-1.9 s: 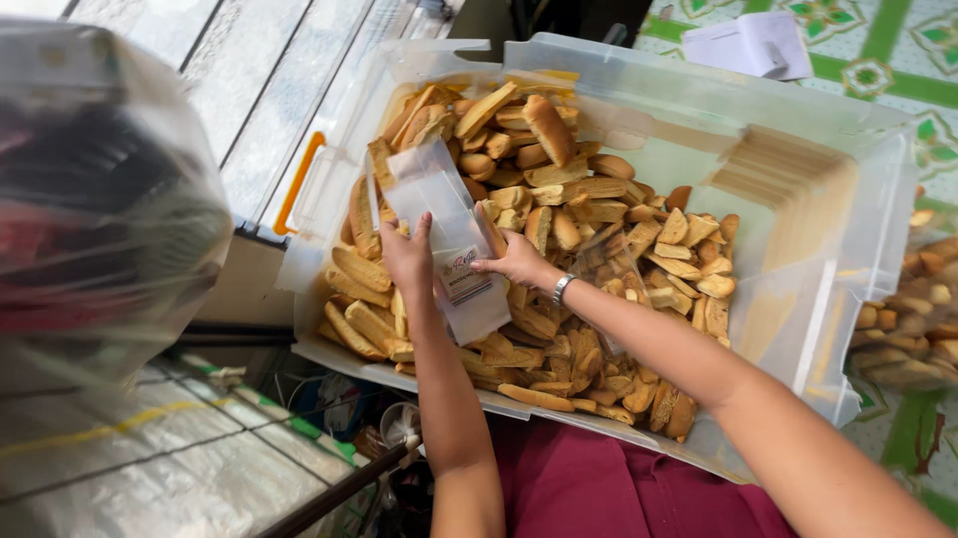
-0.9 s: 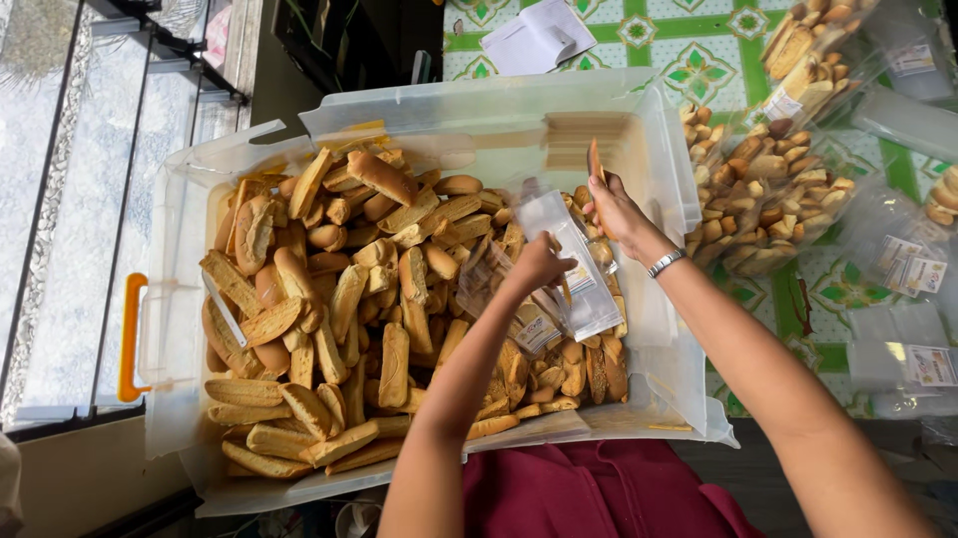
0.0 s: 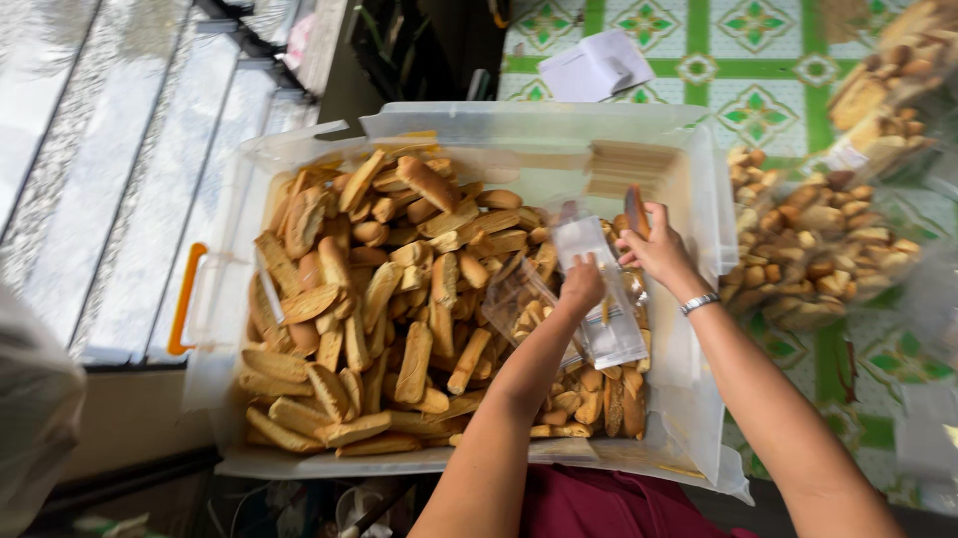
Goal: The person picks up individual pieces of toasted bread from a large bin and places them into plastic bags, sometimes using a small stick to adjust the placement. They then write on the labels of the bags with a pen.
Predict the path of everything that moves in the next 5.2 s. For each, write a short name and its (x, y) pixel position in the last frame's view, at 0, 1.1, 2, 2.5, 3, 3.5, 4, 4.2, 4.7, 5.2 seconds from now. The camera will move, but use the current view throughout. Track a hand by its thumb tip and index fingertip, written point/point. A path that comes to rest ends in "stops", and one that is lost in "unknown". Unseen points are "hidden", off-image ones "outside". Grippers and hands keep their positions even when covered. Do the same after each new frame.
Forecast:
stack of empty labeled plastic bags: (599, 291) (581, 275) stops
toast piece with a burnt tip: (636, 217) (622, 250) (580, 272) (484, 276) (400, 294) (398, 305) (405, 306) (406, 301) (407, 308) (405, 315)
small knife: (269, 291) hidden (598, 306) (520, 298) (435, 296) (381, 282) (415, 293) (415, 288) (423, 287) (417, 294)
left hand: (603, 274)/(595, 258) (333, 236)/(345, 238) (567, 299)/(558, 315) (493, 308)/(496, 327) (403, 310)/(414, 327) (367, 302)/(379, 319) (379, 308)/(390, 327) (394, 310)/(405, 323) (395, 308)/(408, 326) (390, 316)/(400, 332)
right hand: (623, 233)/(639, 209) (625, 272)/(608, 216) (588, 323)/(580, 272) (501, 316)/(489, 273) (417, 323)/(403, 292) (413, 327)/(399, 296) (417, 329)/(402, 300) (418, 324)/(405, 297) (414, 326)/(401, 301) (416, 335)/(400, 307)

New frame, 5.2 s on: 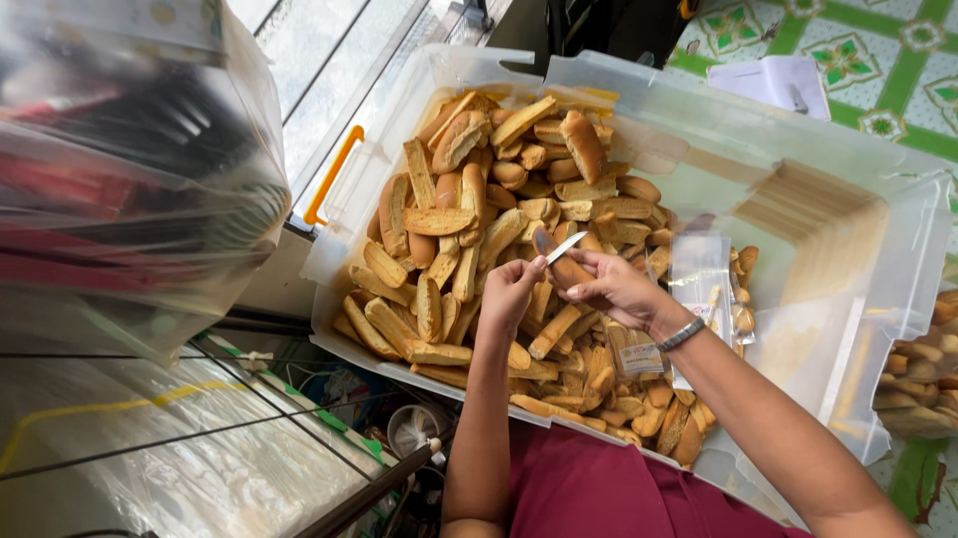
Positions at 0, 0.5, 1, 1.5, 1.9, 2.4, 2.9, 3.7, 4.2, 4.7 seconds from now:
toast piece with a burnt tip: (561, 265) (585, 263) (591, 253) (597, 252) (598, 258) (595, 260) (582, 263) (579, 270) (565, 332) hidden
small knife: (561, 250) (587, 246) (529, 201) (583, 222) (578, 228) (578, 219) (547, 220) (509, 203) (443, 177) (457, 201)
left hand: (539, 261)/(539, 279) (553, 249)/(553, 264) (522, 223)/(528, 237) (552, 238)/(556, 249) (555, 240)/(556, 251) (545, 236)/(548, 250) (531, 233)/(533, 248) (490, 223)/(496, 236) (443, 184)/(419, 178) (555, 235)/(553, 237)
right hand: (571, 287)/(555, 255) (593, 289)/(579, 255) (607, 287)/(586, 249) (601, 277)/(586, 242) (606, 271)/(590, 244) (606, 277)/(585, 243) (597, 286)/(575, 252) (592, 296)/(574, 262) (580, 343)/(575, 331) (644, 305)/(635, 278)

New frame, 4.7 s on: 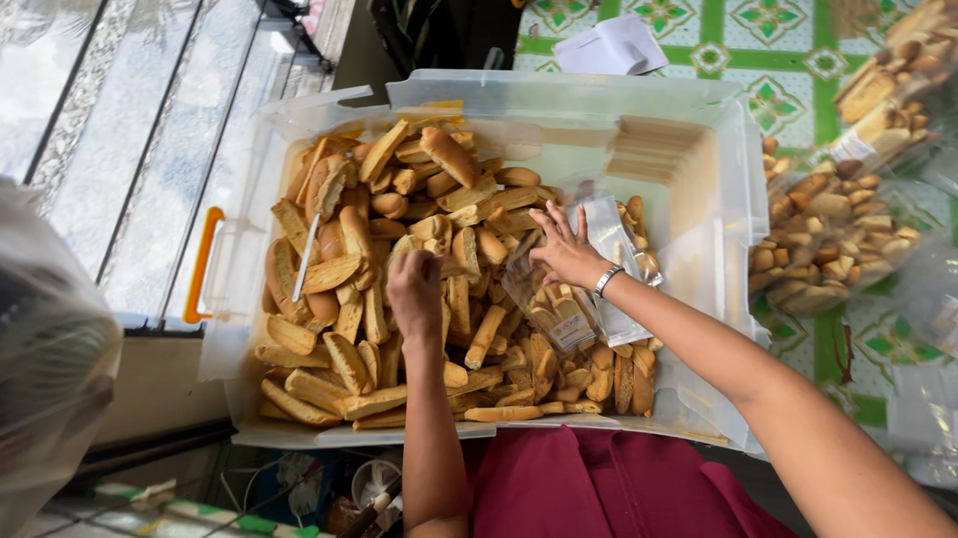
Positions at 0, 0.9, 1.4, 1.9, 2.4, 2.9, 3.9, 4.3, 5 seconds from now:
clear plastic bag of toast: (551, 299) (572, 292) (671, 209) (657, 248) (631, 213) (723, 208) (628, 218) (642, 243) (776, 260)
golden toast slice: hidden hidden hidden hidden (532, 148) (463, 165) hidden hidden hidden
long toast slice: hidden hidden hidden hidden hidden hidden (576, 196) (628, 243) hidden
left hand: (435, 254)/(433, 256) (559, 269)/(553, 280) (682, 209)/(680, 198) (660, 290)/(654, 258) (453, 152)/(456, 147) (453, 148)/(419, 138) (529, 226)/(531, 193) (631, 279)/(650, 241) (716, 276)/(753, 237)
right hand: (547, 287)/(531, 265) (585, 278)/(583, 282) (644, 246)/(628, 204) (713, 224)/(672, 193) (710, 226)/(691, 205) (773, 212)/(722, 197) (734, 203)/(673, 196) (707, 220)/(673, 188) (744, 224)/(711, 195)

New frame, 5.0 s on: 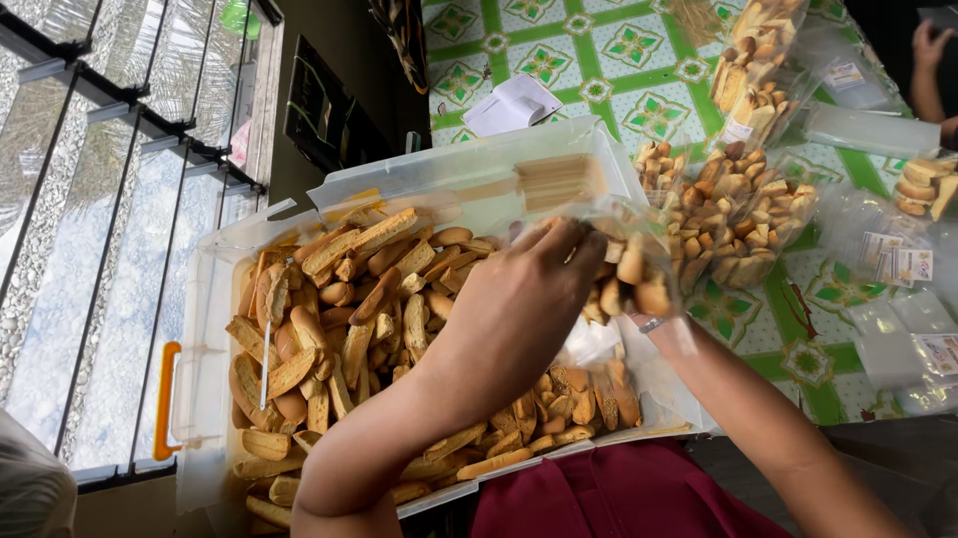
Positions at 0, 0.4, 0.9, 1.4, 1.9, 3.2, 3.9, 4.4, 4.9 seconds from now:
clear plastic bag of toast: (617, 269) (572, 249) (547, 273) (543, 267) (557, 229) (553, 234) (550, 245) (534, 285) (532, 289)
thin toast slice: hidden hidden hidden (484, 267) (297, 265) (335, 284) stops
wide pale toast slice: hidden hidden hidden hidden hidden (395, 392) (361, 329) (551, 283) (549, 294)
left hand: (567, 298)/(585, 257) (550, 243)/(546, 207) (534, 277)/(535, 244) (427, 299)/(432, 281) (330, 287)/(316, 268) (393, 410)/(379, 408) (328, 370)/(303, 349) (507, 312)/(496, 294) (497, 288)/(507, 259)
right hand: (629, 230)/(597, 211) (657, 212)/(592, 214) (616, 230)/(576, 210) (629, 228)/(591, 210) (626, 213)/(585, 205) (620, 218)/(566, 211) (617, 216)/(573, 215) (608, 230)/(567, 216) (597, 250)/(562, 222)

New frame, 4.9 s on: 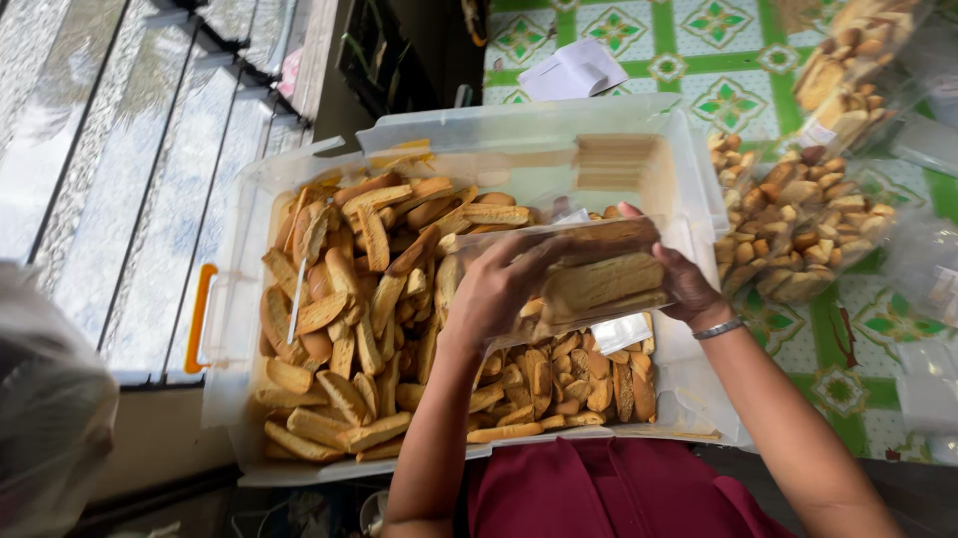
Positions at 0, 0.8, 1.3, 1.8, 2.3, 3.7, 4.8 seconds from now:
clear plastic bag of toast: (584, 272) (582, 273) (577, 273) (582, 269) (583, 273) (613, 220) (621, 198)
long browned toast slice: hidden hidden hidden hidden hidden (426, 382) (445, 380)
left hand: (552, 265)/(570, 237) (590, 297)/(605, 273) (554, 305)/(565, 269) (561, 283)/(568, 226) (570, 276)/(569, 248) (409, 405)/(411, 408) (429, 374)/(430, 372)
right hand: (660, 244)/(623, 209) (671, 215)/(606, 218) (653, 234)/(599, 236) (657, 233)/(608, 226) (667, 227)/(615, 222) (694, 217)/(615, 186) (697, 222)/(637, 186)

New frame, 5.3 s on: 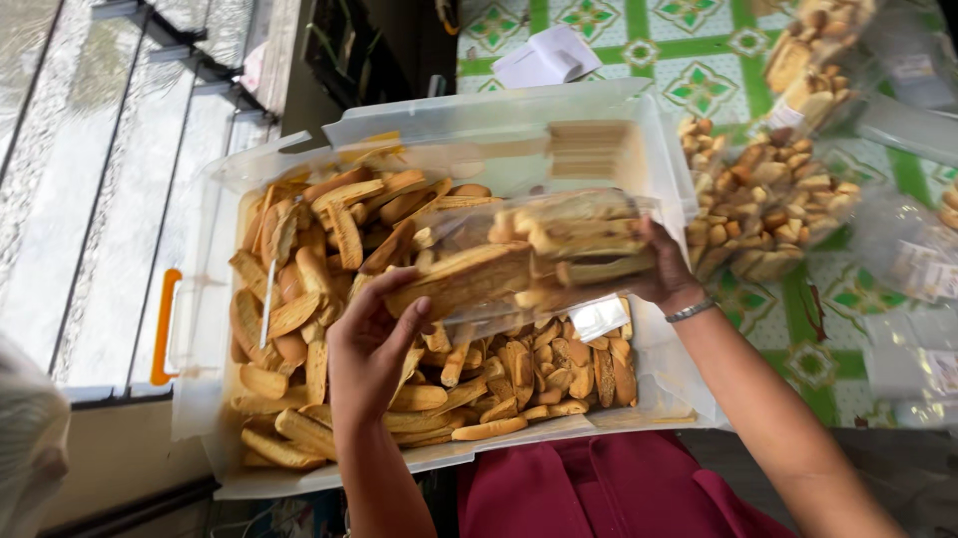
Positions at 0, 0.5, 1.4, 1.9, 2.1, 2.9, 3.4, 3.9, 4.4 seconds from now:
clear plastic bag of toast: (561, 251) (557, 273) (552, 265) (558, 259) (546, 259) (604, 266) (912, 251) (856, 407) (738, 264)
long browned toast slice: (458, 279) (592, 265) (596, 284) (540, 272) (559, 251) hidden hidden hidden hidden
left hand: (424, 305)/(413, 274) (529, 287)/(514, 248) (552, 302)/(541, 263) (474, 293)/(477, 284) (507, 290)/(509, 274) (599, 277)/(626, 253) (949, 211)/outside (923, 412)/outside (554, 292)/(542, 293)
right hand: (649, 216)/(602, 211) (688, 200)/(613, 178) (634, 234)/(596, 237) (657, 217)/(607, 206) (653, 219)/(602, 194) (648, 202)/(593, 199) (825, 244)/(835, 206) (914, 420)/(923, 393) (761, 317)/(752, 296)

